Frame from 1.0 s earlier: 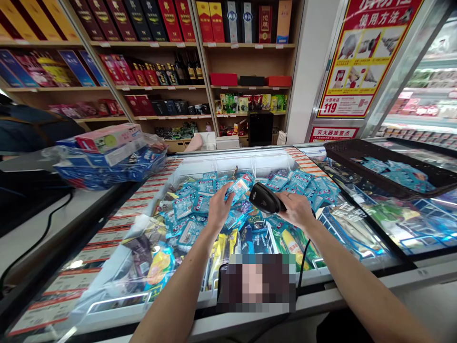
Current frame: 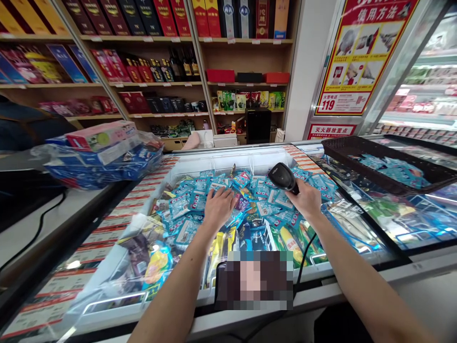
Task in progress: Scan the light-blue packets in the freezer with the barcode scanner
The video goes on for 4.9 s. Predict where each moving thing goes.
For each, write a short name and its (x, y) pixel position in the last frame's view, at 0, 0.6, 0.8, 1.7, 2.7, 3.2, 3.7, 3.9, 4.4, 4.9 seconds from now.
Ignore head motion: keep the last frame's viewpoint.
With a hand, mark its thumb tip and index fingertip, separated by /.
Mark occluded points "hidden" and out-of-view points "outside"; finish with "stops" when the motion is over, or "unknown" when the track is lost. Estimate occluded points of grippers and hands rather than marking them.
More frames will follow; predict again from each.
black barcode scanner: (283, 177) (286, 176) (282, 177) (281, 178) (268, 191) (263, 193) (264, 193) (264, 192) (275, 180) (278, 179)
light-blue packet: hidden (259, 191) (259, 191) hidden (241, 190) (239, 192) (240, 191) (239, 191) (228, 190) hidden
right hand: (288, 189)/(293, 183) (290, 187)/(296, 182) (289, 189)/(293, 182) (288, 190)/(291, 183) (277, 201)/(277, 191) (273, 201)/(273, 191) (274, 202)/(275, 192) (274, 201)/(274, 192) (280, 191)/(286, 183) (284, 191)/(288, 182)

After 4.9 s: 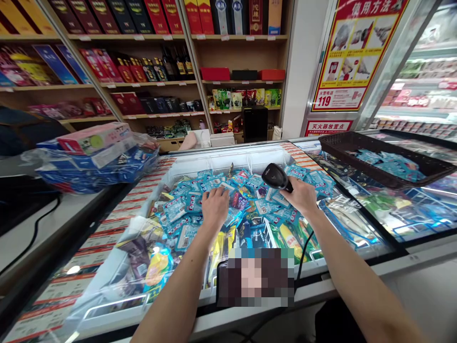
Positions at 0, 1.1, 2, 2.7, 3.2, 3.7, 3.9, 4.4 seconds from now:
black barcode scanner: (276, 177) (274, 179) (268, 186) (265, 190) (270, 184) (277, 179) stops
light-blue packet: (247, 193) (247, 191) (239, 184) (240, 184) (238, 180) hidden hidden hidden
left hand: (230, 197)/(233, 191) (245, 193)/(238, 192) (236, 192)/(233, 180) (237, 193)/(235, 181) (235, 191)/(230, 179) (233, 192)/(237, 191) (237, 192)/(239, 189) (252, 202)/(253, 197)
right hand: (283, 189)/(286, 180) (281, 190)/(285, 181) (275, 196)/(277, 187) (275, 199)/(274, 189) (277, 194)/(280, 185) (284, 190)/(288, 182) stops

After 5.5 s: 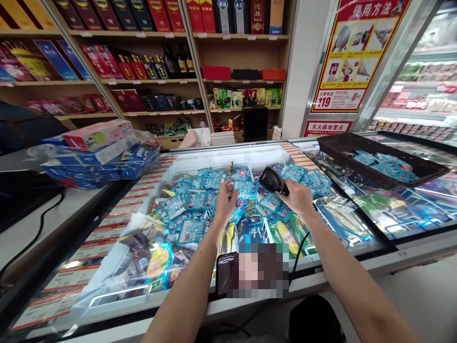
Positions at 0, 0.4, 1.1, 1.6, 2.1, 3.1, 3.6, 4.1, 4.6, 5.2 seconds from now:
black barcode scanner: (272, 181) (272, 181) (269, 183) (267, 186) (266, 186) (263, 191) (273, 178) (271, 182) (271, 182) (275, 179)
light-blue packet: (245, 191) (232, 186) (219, 183) (230, 184) (232, 182) (233, 180) (222, 178) (215, 184) stops
light-blue packet: (174, 206) (174, 206) (174, 206) (174, 206) (174, 206) (174, 206) (174, 206) (174, 206) (151, 223) (151, 224)
left hand: (238, 192)/(233, 181) (229, 187)/(224, 180) (228, 188)/(213, 179) (230, 188)/(222, 174) (228, 188)/(224, 180) (230, 188)/(227, 178) (231, 190)/(231, 182) (232, 197)/(239, 191) (225, 195)/(229, 191) (250, 199)/(252, 194)
right hand: (279, 191)/(282, 183) (278, 191)/(281, 183) (276, 192)/(279, 184) (274, 195)/(277, 186) (275, 196)/(275, 186) (273, 199)/(272, 189) (279, 189)/(284, 181) (278, 192)/(281, 184) (278, 192)/(282, 184) (282, 191)/(285, 182)

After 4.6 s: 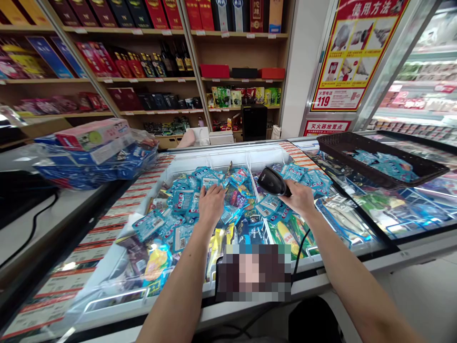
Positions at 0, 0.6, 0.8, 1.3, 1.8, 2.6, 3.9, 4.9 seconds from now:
black barcode scanner: (272, 182) (275, 178) (274, 179) (273, 179) (276, 179) (274, 182) (267, 190) (265, 192)
light-blue packet: (268, 206) (268, 206) (268, 206) (259, 197) (247, 194) (237, 191) (239, 183) (237, 185)
left hand: (224, 195)/(228, 191) (250, 199)/(252, 194) (260, 211)/(265, 198) (255, 207)/(260, 196) (246, 196)/(246, 193) (238, 190)/(229, 179) (233, 189)/(231, 189) (233, 189)/(230, 189)
right hand: (279, 192)/(283, 184) (283, 191)/(286, 182) (281, 191)/(285, 182) (281, 191)/(285, 182) (283, 190)/(287, 182) (281, 192)/(285, 184) (277, 197)/(276, 189) (275, 200)/(274, 191)

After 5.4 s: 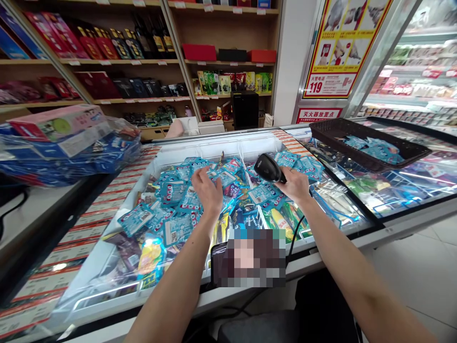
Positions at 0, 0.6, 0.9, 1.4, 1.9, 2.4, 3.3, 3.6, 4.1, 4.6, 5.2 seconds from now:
black barcode scanner: (268, 169) (268, 170) (266, 170) (263, 177) (260, 181) (259, 181) (271, 168) (269, 170) (267, 167) (261, 160) (263, 167)
light-blue packet: (261, 193) (261, 193) (252, 187) (233, 170) (235, 171) (235, 170) (223, 175) stops
light-blue packet: hidden hidden hidden hidden hidden hidden (261, 190) (261, 190) (261, 190) (259, 193) (252, 183)
left hand: (221, 178)/(212, 168) (256, 202)/(261, 189) (247, 191)/(247, 178) (230, 176)/(226, 173) (232, 176)/(227, 174) (232, 177)/(227, 175) (220, 177)/(213, 171) (248, 193)/(253, 185) (253, 199)/(255, 189) (264, 214)/(261, 194) (248, 188)/(242, 180)
right hand: (275, 179)/(278, 171) (274, 179)/(277, 171) (273, 180)/(276, 171) (272, 185)/(272, 175) (270, 189)/(269, 179) (269, 189)/(268, 180) (277, 179)/(281, 170) (277, 180)/(279, 171) (275, 180)/(274, 162) (272, 174)/(271, 158) (272, 179)/(272, 169)

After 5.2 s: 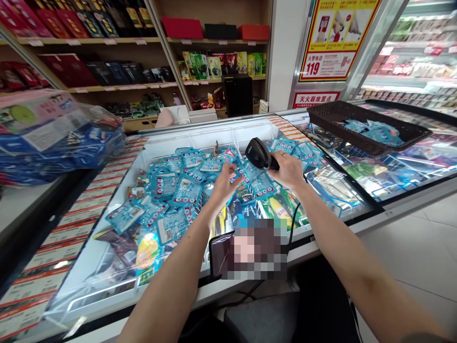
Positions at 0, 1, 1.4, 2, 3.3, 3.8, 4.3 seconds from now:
black barcode scanner: (260, 154) (258, 166) (258, 167) (264, 158) (264, 159) (259, 162) (254, 169)
light-blue packet: (248, 172) (231, 162) (232, 162) (219, 165) (220, 169) hidden hidden
light-blue packet: (262, 185) (262, 185) (262, 185) (262, 185) (257, 183) (233, 165) (229, 162)
left hand: (244, 177)/(238, 169) (226, 171)/(221, 162) (226, 171)/(221, 162) (219, 170)/(213, 159) (256, 191)/(249, 173) (230, 171)/(221, 154) (226, 167)/(217, 157)
right hand: (269, 167)/(269, 156) (270, 174)/(267, 166) (269, 175)/(267, 166) (273, 168)/(274, 160) (273, 169)/(274, 160) (268, 172)/(269, 162) (265, 176)/(262, 167)

